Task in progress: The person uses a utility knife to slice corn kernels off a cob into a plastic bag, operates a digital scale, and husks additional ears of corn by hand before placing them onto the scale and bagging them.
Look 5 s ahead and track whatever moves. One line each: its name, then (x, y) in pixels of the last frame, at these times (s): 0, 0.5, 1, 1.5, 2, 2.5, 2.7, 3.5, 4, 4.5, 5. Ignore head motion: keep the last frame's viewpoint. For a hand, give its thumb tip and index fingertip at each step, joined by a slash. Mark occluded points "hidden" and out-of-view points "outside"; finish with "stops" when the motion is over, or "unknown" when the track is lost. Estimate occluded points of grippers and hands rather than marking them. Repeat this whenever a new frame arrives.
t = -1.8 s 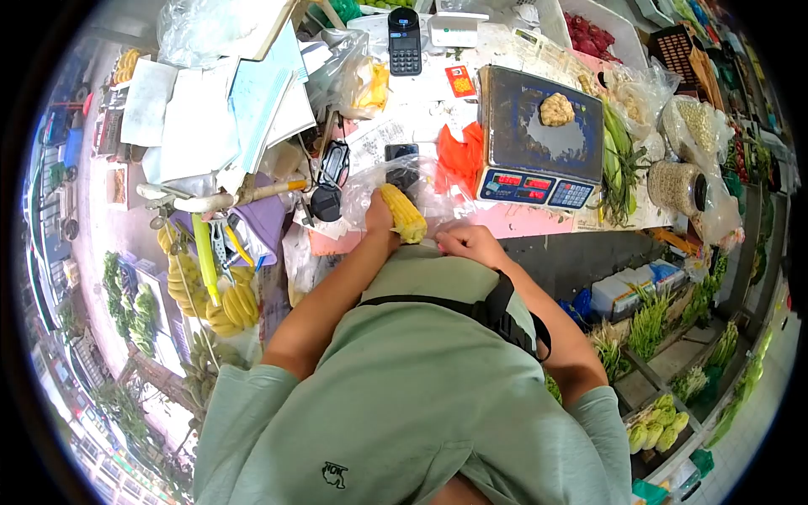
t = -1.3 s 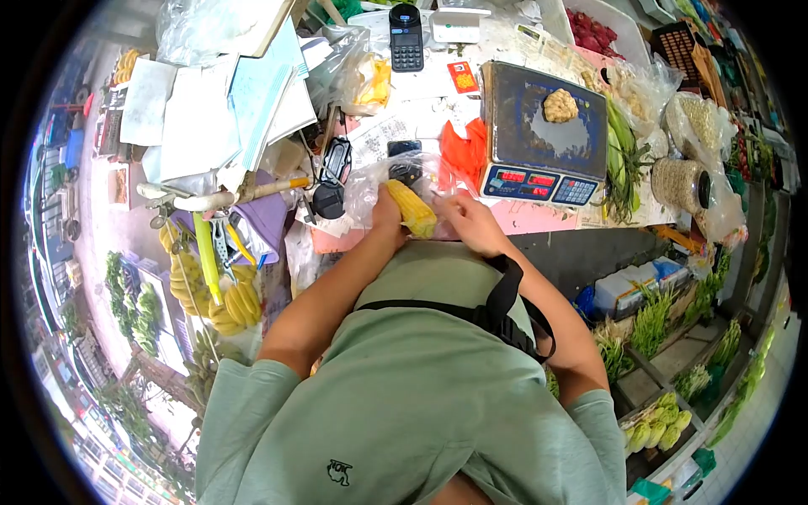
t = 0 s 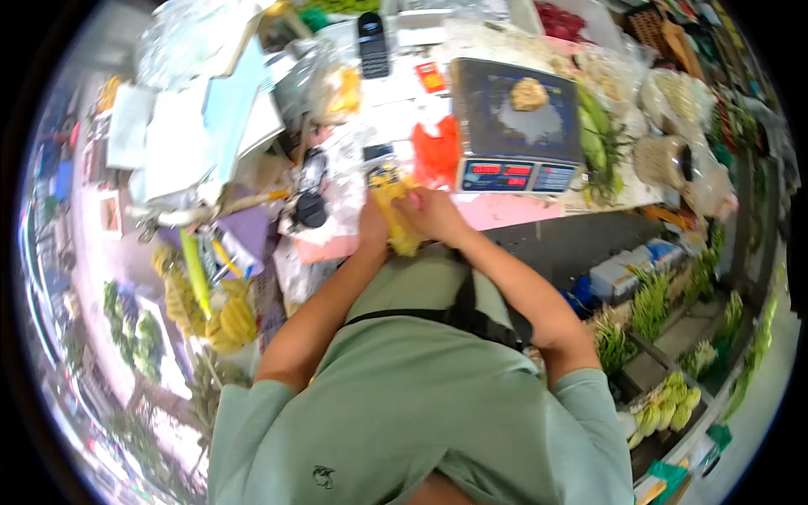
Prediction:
husked yellow corn cob: (396, 221) (388, 222) (386, 224) (392, 218) (384, 215) (378, 228) (387, 223) (389, 217) (390, 217) (388, 215) (401, 206)
pink utility knife: (413, 198) (578, 204) (574, 196) (575, 196) (504, 177) (585, 189) (576, 192) (571, 196) (517, 204) (459, 166) (424, 226)
left hand: (370, 191)/(386, 194) (365, 189)/(391, 195) (365, 190)/(391, 197) (374, 185)/(399, 190) (364, 183)/(392, 185) (359, 195)/(383, 199) (369, 189)/(394, 195) (371, 184)/(396, 189) (369, 187)/(392, 189) (367, 180)/(392, 186) (381, 174)/(410, 186)
right hand: (399, 201)/(410, 208) (562, 188)/(572, 191) (556, 182)/(565, 177) (559, 182)/(565, 178) (498, 168)/(506, 172) (571, 174)/(568, 175) (563, 179)/(569, 174) (547, 188)/(566, 180) (498, 193)/(499, 188) (459, 174)/(467, 169) (417, 234)/(420, 215)

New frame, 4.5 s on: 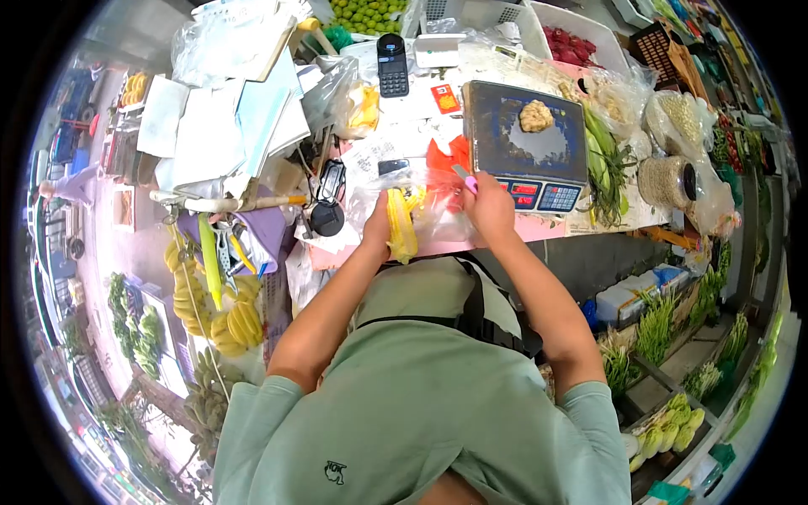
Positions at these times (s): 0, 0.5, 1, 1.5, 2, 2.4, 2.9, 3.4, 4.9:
pink utility knife: (468, 182) (434, 234) (462, 233) (451, 215) (438, 215) (431, 213) (421, 208) (419, 209) (420, 218)
left hand: (382, 191)/(405, 199) (395, 186)/(422, 200) (380, 188)/(406, 196) (394, 198)/(409, 198) (376, 200)/(407, 206) (380, 198)/(408, 211) (383, 204)/(412, 215) (386, 203)/(413, 215) (384, 199)/(398, 206)
right hand: (469, 189)/(476, 185) (426, 242)/(431, 225) (446, 243)/(454, 232) (437, 219)/(447, 211) (438, 203)/(435, 217) (431, 206)/(434, 214) (423, 205)/(430, 217) (419, 201)/(426, 214) (419, 222)/(428, 231)

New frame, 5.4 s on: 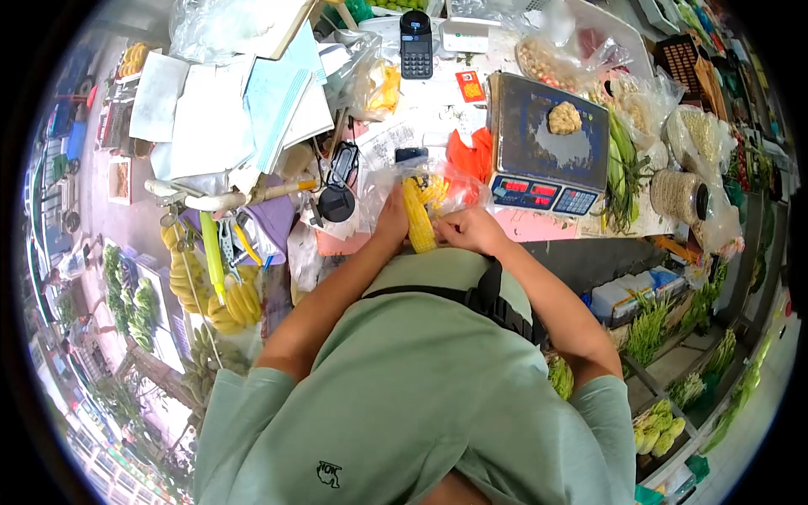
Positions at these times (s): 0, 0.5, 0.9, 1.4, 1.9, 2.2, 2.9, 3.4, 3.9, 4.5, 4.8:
pink utility knife: (441, 222) (448, 230) (450, 227) (459, 206) (457, 203) (450, 212) (445, 202) (445, 199) (452, 197) (447, 191) (444, 199)
left hand: (394, 185)/(409, 188) (392, 181)/(405, 189) (390, 180)/(406, 191) (389, 177)/(415, 189) (388, 177)/(419, 187) (387, 179)/(424, 185) (399, 185)/(426, 191) (401, 185)/(425, 191) (393, 183)/(424, 190) (406, 190)/(422, 198) (403, 199)/(420, 207)
right hand: (437, 227)/(446, 235) (443, 234)/(447, 236) (450, 225)/(454, 236) (449, 205)/(463, 225) (447, 203)/(450, 225) (432, 217)/(440, 224) (431, 208)/(442, 220) (431, 203)/(442, 214) (437, 199)/(447, 205) (433, 195)/(442, 203) (438, 199)/(445, 215)

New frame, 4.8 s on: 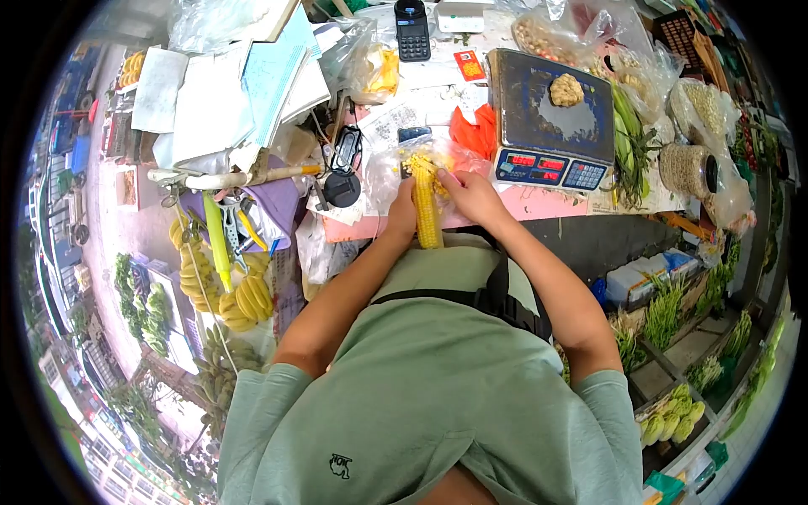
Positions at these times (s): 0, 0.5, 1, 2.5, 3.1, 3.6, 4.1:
husked yellow corn cob: (425, 211) (427, 215) (428, 216) (428, 200) (419, 193) (424, 193) (429, 210)
pink utility knife: (449, 174) (440, 179) (441, 185) (453, 210) (458, 199) (464, 181) (448, 183)
left hand: (408, 178)/(426, 186) (413, 180)/(431, 190) (414, 186)/(424, 191) (409, 166)/(422, 180) (391, 161)/(409, 173) (398, 159)/(413, 178) (408, 177)/(427, 186)
right hand: (443, 174)/(452, 191) (441, 178)/(447, 196) (445, 181)/(451, 198) (452, 211)/(460, 222) (454, 197)/(466, 216) (458, 179)/(470, 200) (429, 188)/(444, 200)

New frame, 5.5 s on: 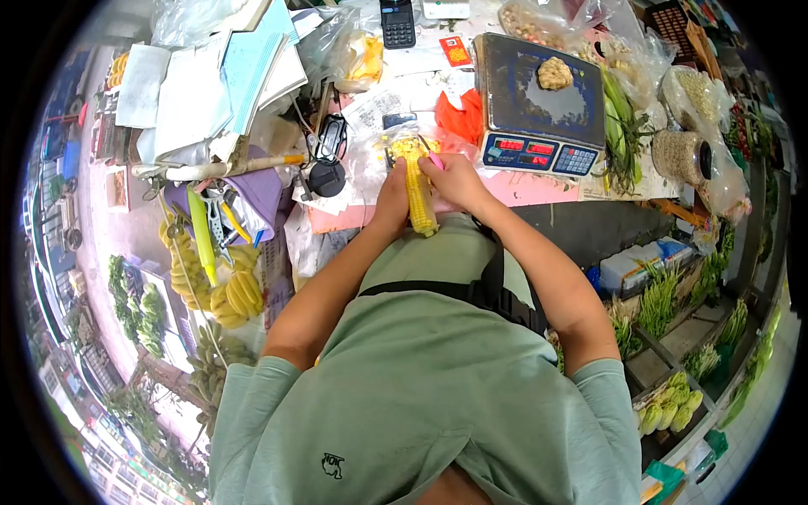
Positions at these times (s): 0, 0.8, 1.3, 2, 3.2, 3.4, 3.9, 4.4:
husked yellow corn cob: (418, 193) (417, 196) (418, 197) (416, 198) (409, 189) (409, 186) (397, 182) (396, 175)
pink utility knife: (434, 159) (432, 167) (430, 164) (427, 172) (435, 195) (438, 194) (449, 181) (470, 169)
left hand: (400, 161)/(423, 172) (400, 167)/(421, 171) (404, 171)/(414, 169) (403, 175)/(408, 174) (394, 160)/(396, 165) (394, 158)/(395, 165) (382, 152)/(396, 160) (377, 153)/(397, 155)
right hand: (422, 163)/(432, 178) (434, 161)/(438, 180) (433, 158)/(438, 181) (428, 169)/(437, 183) (436, 193)/(447, 202) (436, 194)/(451, 204) (446, 176)/(456, 193) (453, 174)/(465, 177)

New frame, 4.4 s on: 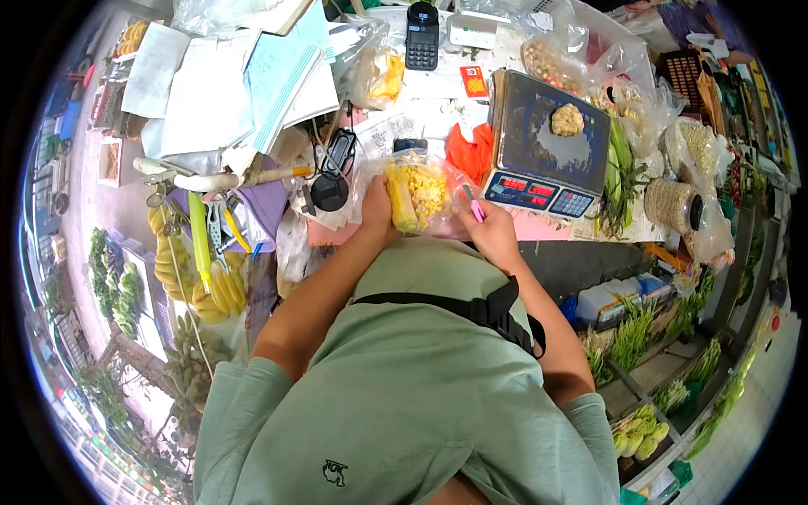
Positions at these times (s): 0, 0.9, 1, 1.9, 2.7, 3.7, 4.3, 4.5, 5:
husked yellow corn cob: (400, 201) (390, 184) (392, 180) (397, 219) (426, 232) stops
pink utility knife: (475, 207) (455, 218) (456, 213) (469, 242) (444, 213) (438, 203) (435, 218) (438, 228) (450, 249)
left hand: (385, 176)/(404, 180) (377, 162)/(396, 166) (377, 158)/(396, 163) (388, 193)/(404, 203) (416, 210)/(423, 204) (421, 213)/(427, 206) (415, 212)/(418, 208) (412, 209)/(415, 206) (411, 207)/(414, 205)
right hand: (459, 211)/(469, 214) (449, 221)/(450, 210) (450, 216)/(452, 204) (458, 249)/(461, 241) (453, 208)/(454, 222) (442, 196)/(444, 208) (439, 217)/(443, 225) (441, 224)/(446, 230) (449, 247)/(447, 241)

